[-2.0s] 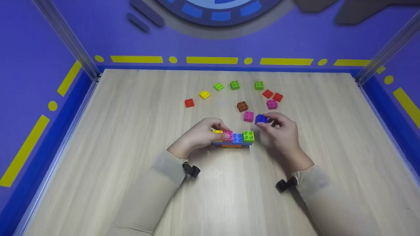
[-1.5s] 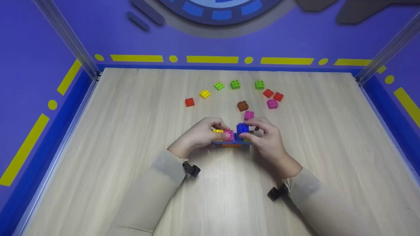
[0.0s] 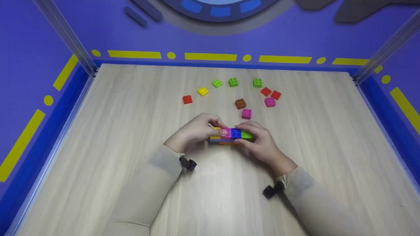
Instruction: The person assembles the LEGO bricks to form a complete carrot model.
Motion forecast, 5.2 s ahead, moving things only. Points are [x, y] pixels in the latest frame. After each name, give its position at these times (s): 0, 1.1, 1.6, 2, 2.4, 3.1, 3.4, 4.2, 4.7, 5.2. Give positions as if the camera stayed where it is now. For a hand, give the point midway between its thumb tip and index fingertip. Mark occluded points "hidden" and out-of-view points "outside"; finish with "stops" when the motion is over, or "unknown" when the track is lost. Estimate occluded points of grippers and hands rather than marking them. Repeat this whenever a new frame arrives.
brown square brick: [240, 103] [240, 103] [239, 103] [233, 102] [228, 96] [220, 116] [221, 123] [222, 127] stops
left hand: [229, 134] [240, 106] [241, 109] [236, 105] [232, 100] [224, 121] [225, 128] [227, 132] stops
right hand: [237, 136] [242, 138] [241, 138] [241, 138] [241, 138] [244, 133] [243, 133] [243, 134] [243, 134] [254, 119]

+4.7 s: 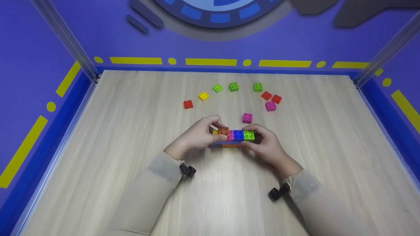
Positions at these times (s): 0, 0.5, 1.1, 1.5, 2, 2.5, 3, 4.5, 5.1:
pink square brick: [247, 118] [247, 118] [247, 118] [247, 118] [247, 117] [250, 118] [245, 127] [245, 133] [245, 133]
right hand: [244, 139] [255, 123] [252, 119] [251, 122] [252, 121] [255, 120] [249, 130] [247, 134] [249, 131]

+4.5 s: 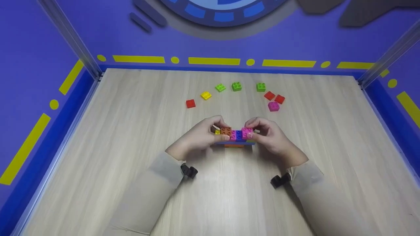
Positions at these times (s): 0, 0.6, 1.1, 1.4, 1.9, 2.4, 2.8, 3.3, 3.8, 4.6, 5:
pink square brick: [274, 106] [274, 106] [274, 106] [273, 106] [273, 106] [267, 109] [266, 110] [263, 110] [252, 113] [237, 128] [237, 131]
right hand: [249, 135] [252, 131] [281, 97] [281, 101] [278, 110] [276, 110] [270, 112] [265, 113] [254, 116] [239, 132] [238, 135]

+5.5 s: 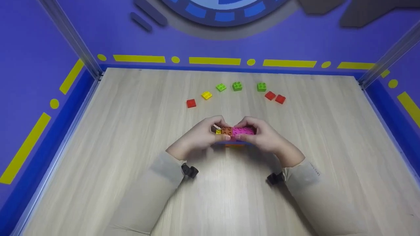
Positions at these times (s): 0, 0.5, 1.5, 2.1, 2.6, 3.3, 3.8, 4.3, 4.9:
green square brick: [238, 86] [238, 86] [238, 86] [239, 85] [240, 88] [237, 98] [230, 111] [233, 123] [234, 127]
left hand: [232, 137] [232, 137] [234, 91] [241, 88] [241, 92] [238, 103] [232, 115] [233, 128] [235, 133]

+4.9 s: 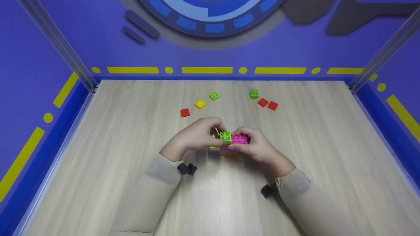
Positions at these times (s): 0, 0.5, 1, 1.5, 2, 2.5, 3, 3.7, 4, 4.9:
green square brick: [254, 94] [254, 94] [254, 94] [254, 94] [254, 94] [253, 94] [251, 94] [242, 105] [240, 117] [237, 137]
right hand: [232, 144] [232, 145] [232, 145] [235, 141] [262, 102] [259, 96] [253, 96] [243, 109] [241, 120] [238, 140]

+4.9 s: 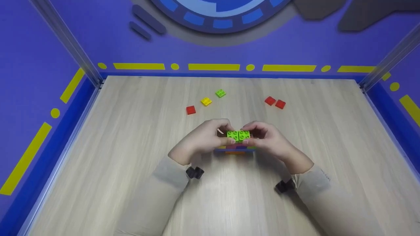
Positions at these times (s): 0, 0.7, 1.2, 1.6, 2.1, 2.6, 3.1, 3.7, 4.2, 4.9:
flat red square brick: [191, 110] [191, 110] [191, 110] [191, 110] [190, 111] [191, 115] [206, 115] [221, 127] [227, 135] [227, 135]
left hand: [236, 141] [237, 140] [204, 109] [191, 110] [194, 114] [196, 117] [211, 119] [226, 130] [232, 139] [234, 139]

